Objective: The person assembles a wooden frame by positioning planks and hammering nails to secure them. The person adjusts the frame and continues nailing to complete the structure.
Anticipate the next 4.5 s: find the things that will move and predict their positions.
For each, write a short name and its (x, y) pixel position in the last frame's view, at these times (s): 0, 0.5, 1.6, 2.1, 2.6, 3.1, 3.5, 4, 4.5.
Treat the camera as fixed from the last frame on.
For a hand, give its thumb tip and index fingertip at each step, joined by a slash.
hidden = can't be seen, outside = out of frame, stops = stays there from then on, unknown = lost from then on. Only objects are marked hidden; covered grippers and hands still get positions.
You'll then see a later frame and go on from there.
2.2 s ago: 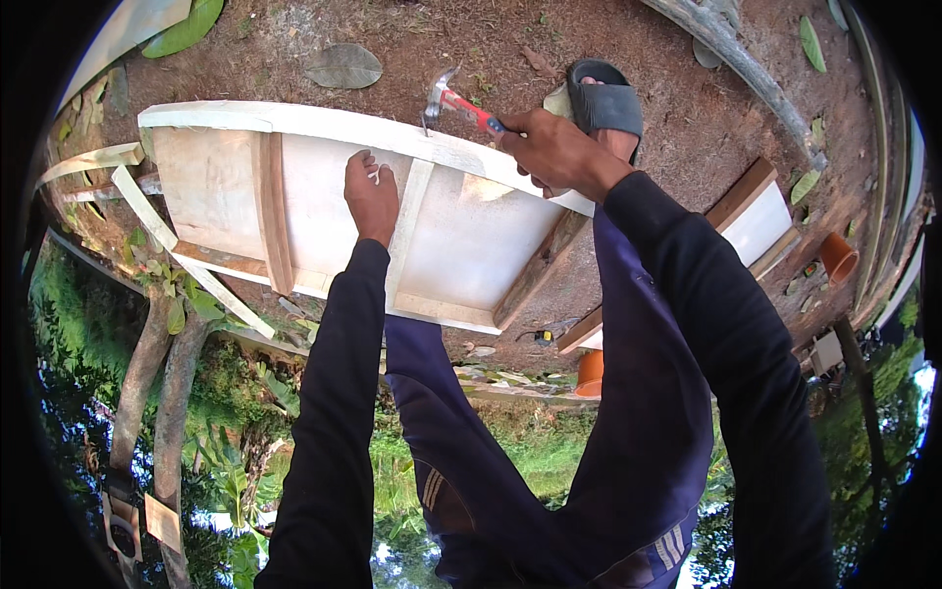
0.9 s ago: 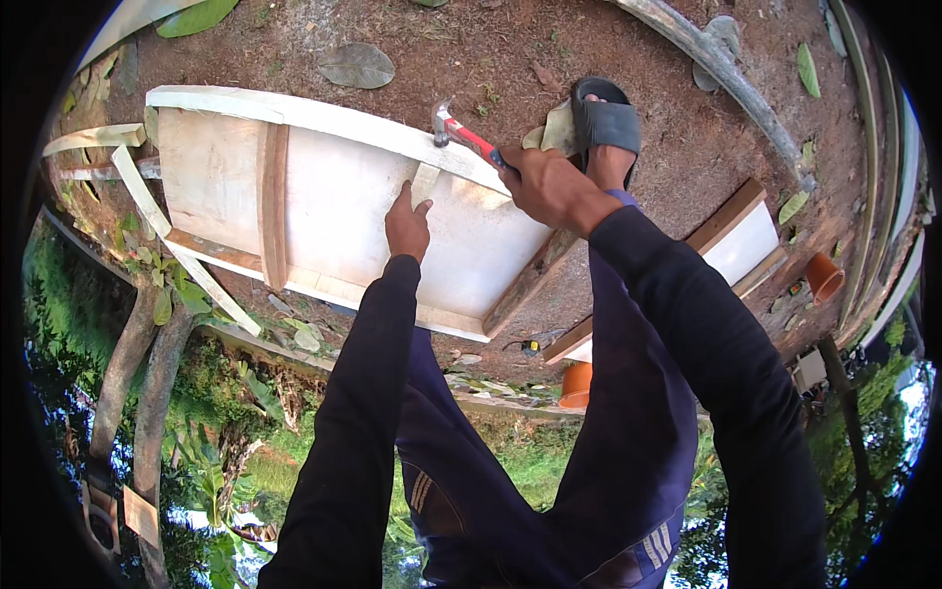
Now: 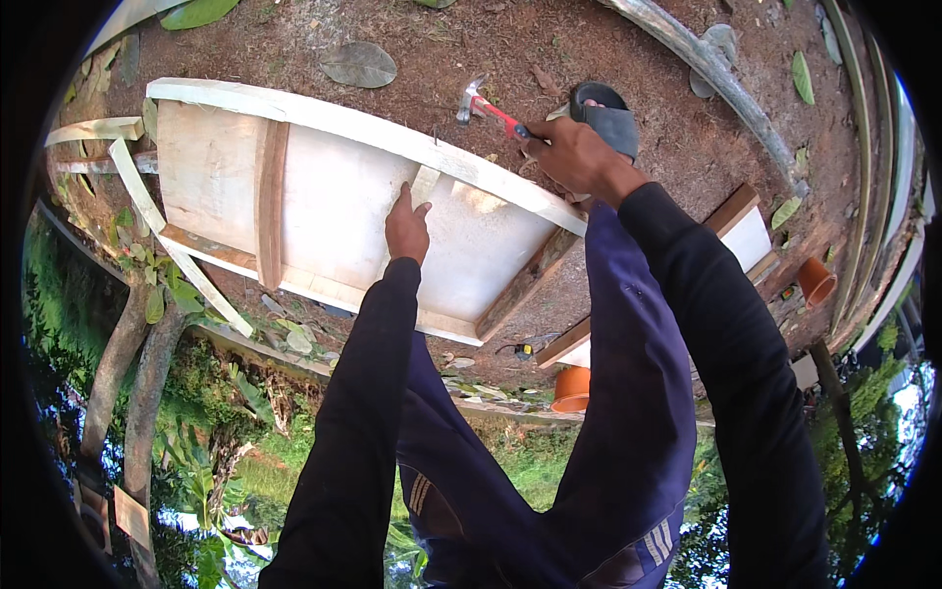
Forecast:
red-handled claw hammer: (497, 115) (469, 99) (503, 68) (489, 152) (565, 86) (508, 136) (541, 155) (444, 349) (431, 354)
wooden frame with plywood backing and pale rails: (371, 215) (372, 213) (372, 215) (376, 216) (378, 215) (378, 212) (378, 210) (385, 200) (371, 218)
left hand: (427, 202)/(405, 180) (429, 200)/(408, 178) (433, 206)/(412, 183) (439, 206)/(417, 183) (441, 204)/(414, 186) (422, 227)/(388, 205) (337, 282)/(331, 275) (272, 342)/(271, 339) (349, 307)/(345, 290)
right hand: (521, 127)/(520, 118) (498, 96)/(505, 92) (527, 100)/(528, 98) (516, 175)/(519, 178) (551, 133)/(545, 138) (522, 176)/(523, 183) (507, 211)/(518, 227) (433, 372)/(451, 379) (417, 384)/(430, 384)

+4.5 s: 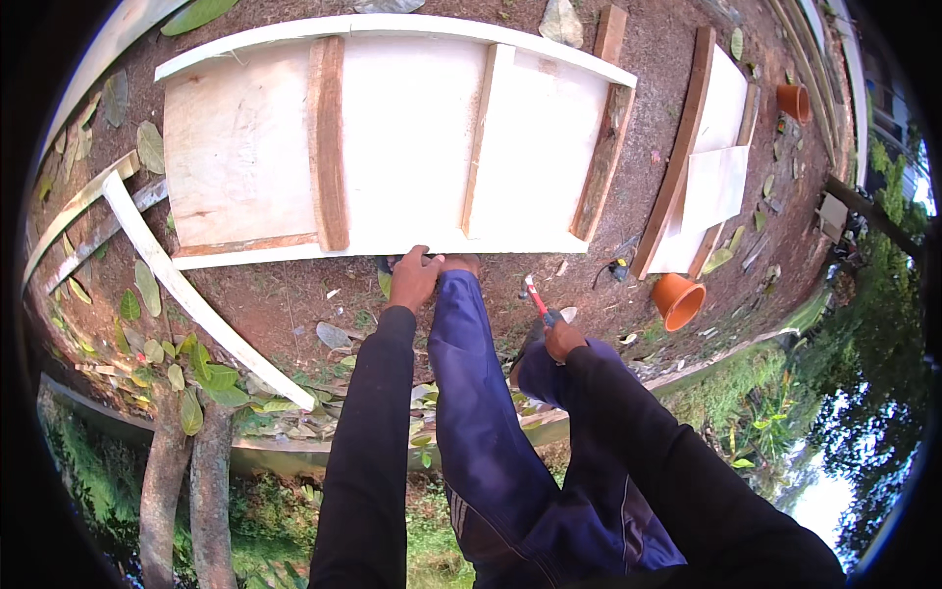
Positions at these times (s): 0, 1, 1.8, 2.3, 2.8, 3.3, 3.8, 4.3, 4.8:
wooden frame with plywood backing and pale rails: (434, 144) (524, 193) (539, 181) (503, 153) (493, 106) (500, 108) (525, 130) (566, 147) (575, 151)
left hand: (439, 260)/(424, 252) (404, 455)/(375, 441) (462, 275)/(440, 279) (465, 167)/(450, 126) (513, 125)/(509, 94) (516, 129)/(499, 98) (474, 203)/(477, 158) (524, 207)/(528, 171) (536, 204)/(544, 172)
right hand: (542, 339)/(554, 336) (492, 483)/(494, 468) (557, 444)/(552, 438) (516, 246)/(507, 238) (603, 224)/(603, 211) (617, 253)/(620, 251) (619, 245)/(618, 245) (630, 249)/(635, 249) (638, 278)/(640, 277)

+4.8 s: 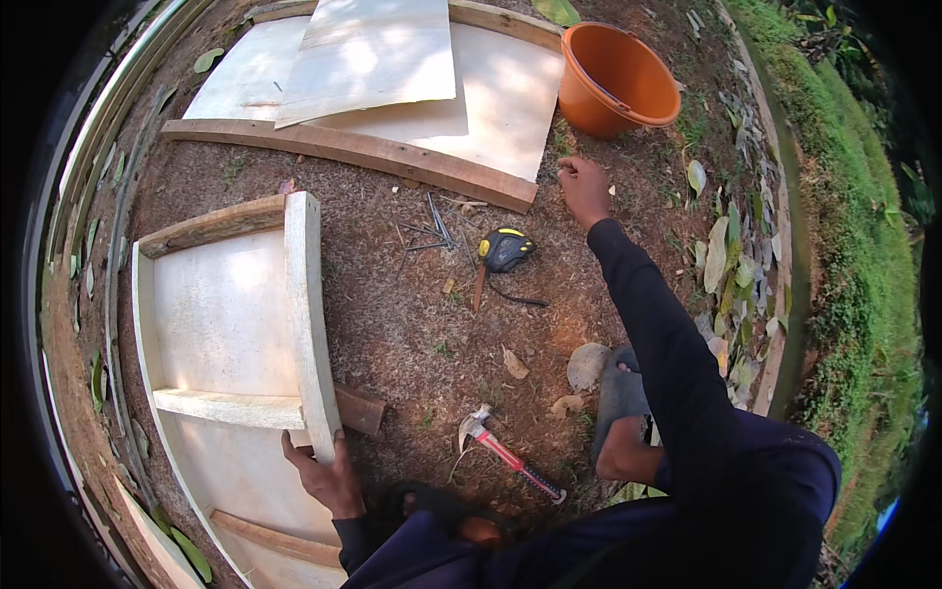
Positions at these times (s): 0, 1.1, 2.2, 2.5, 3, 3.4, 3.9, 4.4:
orange bucket of nails: (617, 81) (617, 81) (615, 81) (613, 135) (614, 189) stops
long steel nail: hidden hidden hidden hidden hidden hidden (606, 121) (381, 485)
left hand: (334, 438)/(282, 432) (339, 434)/(292, 429) (332, 437)/(291, 428) (327, 436)/(286, 428) (319, 438)/(280, 425) (314, 451)/(275, 438) (312, 460)/(274, 449) (385, 485)/(368, 466)
right hand: (558, 171)/(559, 165) (462, 212)/(460, 203) (605, 106)/(625, 81) (590, 179)/(599, 166) (604, 186)/(603, 181) (580, 196)/(570, 193) (601, 123)/(587, 115) (370, 454)/(368, 454)

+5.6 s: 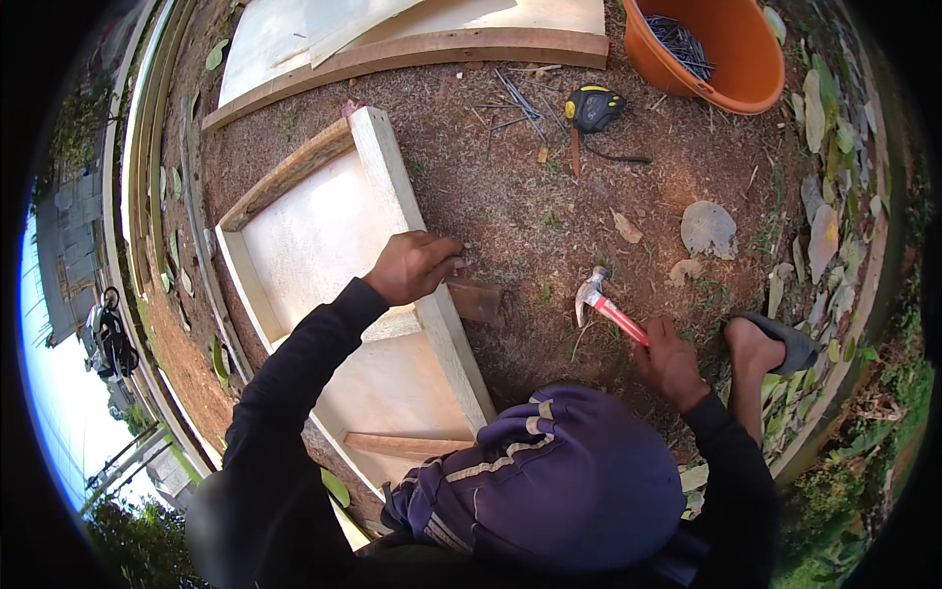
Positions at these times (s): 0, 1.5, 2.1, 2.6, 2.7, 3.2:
red-handled claw hammer: (618, 317) (600, 277) (562, 326) (566, 321) (559, 324) (592, 314)
long steel nail: (459, 253) (490, 273) stops
left hand: (458, 261)/(454, 250) (484, 282)/(477, 272) stops
right hand: (638, 350)/(649, 334) (599, 317)/(592, 308) (570, 366)/(557, 348) (570, 359)/(557, 342) (570, 362)/(558, 345) (591, 350)/(578, 337)

